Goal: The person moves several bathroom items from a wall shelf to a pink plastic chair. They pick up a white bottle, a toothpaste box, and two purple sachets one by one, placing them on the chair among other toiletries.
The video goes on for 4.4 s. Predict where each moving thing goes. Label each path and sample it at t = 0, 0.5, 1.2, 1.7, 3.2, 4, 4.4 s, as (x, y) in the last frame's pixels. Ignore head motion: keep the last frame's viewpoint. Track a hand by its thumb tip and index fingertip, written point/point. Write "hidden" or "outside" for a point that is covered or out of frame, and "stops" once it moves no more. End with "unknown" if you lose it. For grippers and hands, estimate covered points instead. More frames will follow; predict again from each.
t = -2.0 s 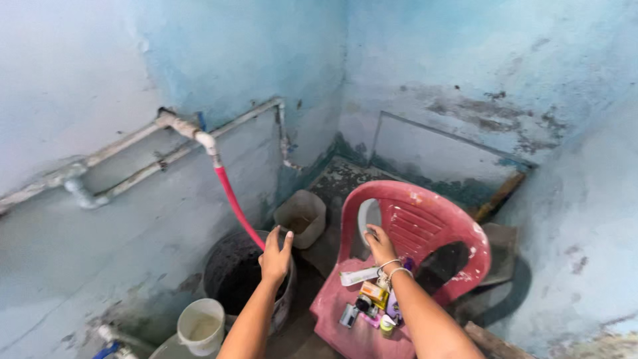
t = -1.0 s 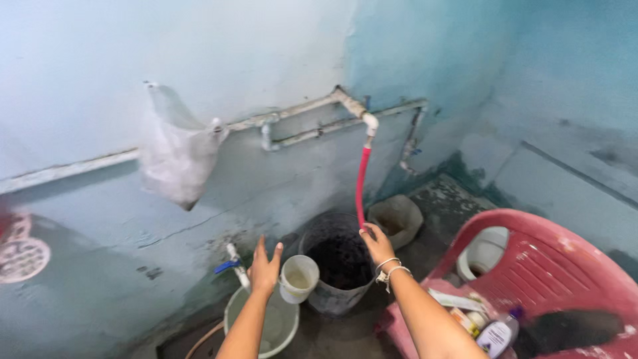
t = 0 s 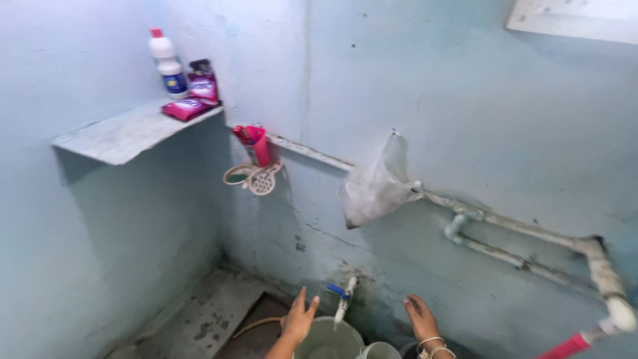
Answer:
left hand: (317, 297)/(301, 289) (239, 286)/(222, 280) (143, 253)/(130, 247) (107, 242)/(92, 242) (64, 100)/(64, 106) (92, 108)/(91, 107) (92, 109)/(92, 109)
right hand: (402, 296)/(405, 289) (341, 268)/(342, 261) (259, 222)/(265, 215) (224, 194)/(229, 189) (123, 86)/(127, 84) (119, 104)/(126, 101) (116, 106)/(125, 102)

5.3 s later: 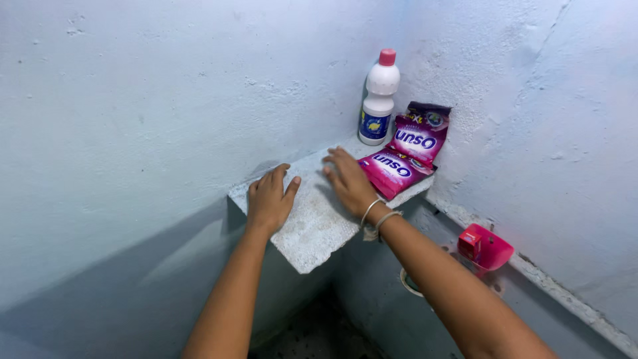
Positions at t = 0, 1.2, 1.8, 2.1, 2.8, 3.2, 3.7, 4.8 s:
white bottle with pink cap and blue label: (379, 101) (380, 94) (320, 136) (321, 137) (316, 135) (315, 135) (308, 139) (298, 139)
right hand: (325, 169)/(325, 160) (363, 93)/(391, 80) (310, 146)/(325, 125) (308, 164)/(325, 137) (307, 178)/(321, 141) (302, 180)/(317, 147) (302, 191)/(313, 148) (300, 189)/(317, 150)

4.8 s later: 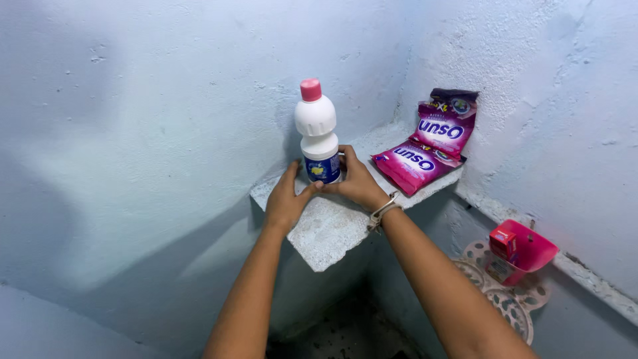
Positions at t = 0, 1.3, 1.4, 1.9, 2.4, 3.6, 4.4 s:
white bottle with pink cap and blue label: (318, 138) (317, 137) (320, 136) (361, 114) (614, 170) hidden hidden
left hand: (323, 182)/(296, 159) (326, 184)/(304, 161) (329, 183)/(303, 156) (358, 170)/(334, 133) (569, 258)/(556, 185) unknown
right hand: (316, 190)/(333, 149) (318, 190)/(325, 154) (320, 188)/(329, 153) (348, 177)/(361, 134) (559, 265)/(605, 205) unknown

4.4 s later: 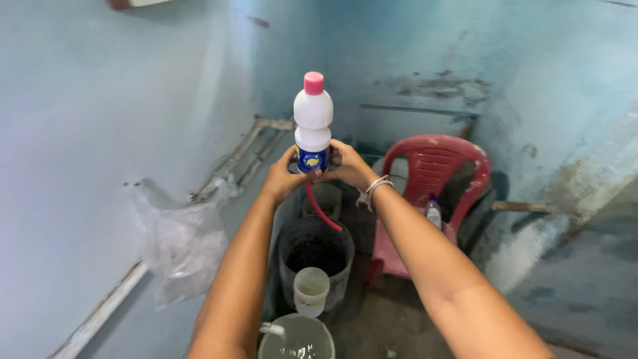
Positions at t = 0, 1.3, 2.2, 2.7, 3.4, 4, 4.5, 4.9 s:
white bottle with pink cap and blue label: (313, 129) (497, 128) (504, 131) (510, 133) (524, 131) (531, 125) (518, 119) (518, 111)
left hand: (318, 175)/(302, 148) (452, 151)/(435, 126) (449, 149)/(440, 127) (446, 149)/(439, 127) (456, 152)/(450, 130) (469, 145)/(458, 126) (497, 127)/(485, 113) (507, 106)/(498, 92)
right hand: (318, 179)/(315, 147) (485, 168)/(496, 134) (486, 166)/(495, 147) (485, 166)/(499, 145) (500, 162)/(511, 145) (516, 155)/(521, 138) (510, 152)/(515, 135) (508, 140)/(512, 117)

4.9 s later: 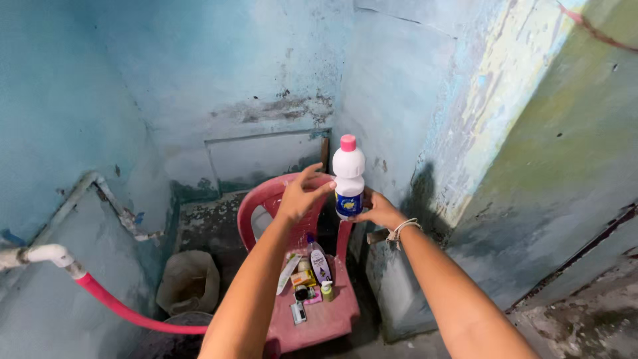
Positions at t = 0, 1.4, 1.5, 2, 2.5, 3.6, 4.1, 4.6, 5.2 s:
white bottle with pink cap and blue label: (349, 181) (316, 194) (314, 198) (313, 220) (314, 228) (310, 245) (299, 251) (288, 241) (284, 260)
left hand: (334, 187)/(319, 163) (301, 151)/(302, 149) (302, 156)/(302, 153) (302, 179)/(300, 180) (303, 181)/(297, 185) (286, 219)/(285, 216) (279, 236)/(276, 232) (287, 225)/(273, 225) (283, 235)/(277, 233)
right hand: (349, 221)/(346, 187) (321, 208)/(320, 189) (319, 203)/(315, 188) (310, 205)/(307, 198) (308, 197)/(305, 200) (303, 229)/(304, 219) (298, 233)/(294, 224) (289, 225)/(289, 214) (284, 244)/(283, 240)

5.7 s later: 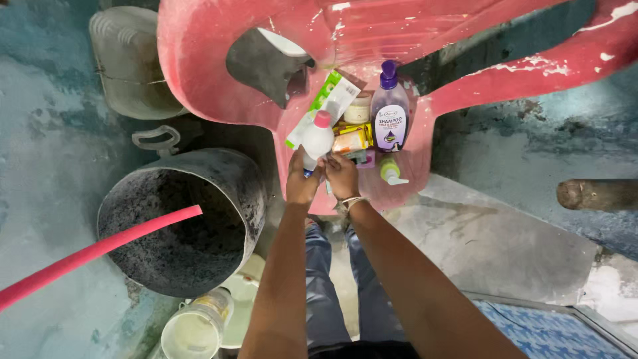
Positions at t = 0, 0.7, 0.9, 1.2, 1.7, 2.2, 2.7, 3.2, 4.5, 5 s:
white bottle with pink cap and blue label: (316, 150) (320, 158) (341, 195) (341, 195) (341, 195) (341, 195) (341, 195) (341, 195) hidden hidden
left hand: (323, 162)/(303, 143) (312, 180)/(300, 160) (321, 193)/(312, 168) (342, 206)/(332, 171) (347, 195)/(335, 136) (288, 178)/(234, 88) (122, 297)/(21, 227) outside outside outside
right hand: (325, 163)/(325, 158) (332, 176)/(338, 172) (358, 185)/(361, 180) (401, 191)/(404, 184) (586, 180)/(577, 161) outside (397, 110)/(397, 81) (221, 180)/(211, 161) outside outside

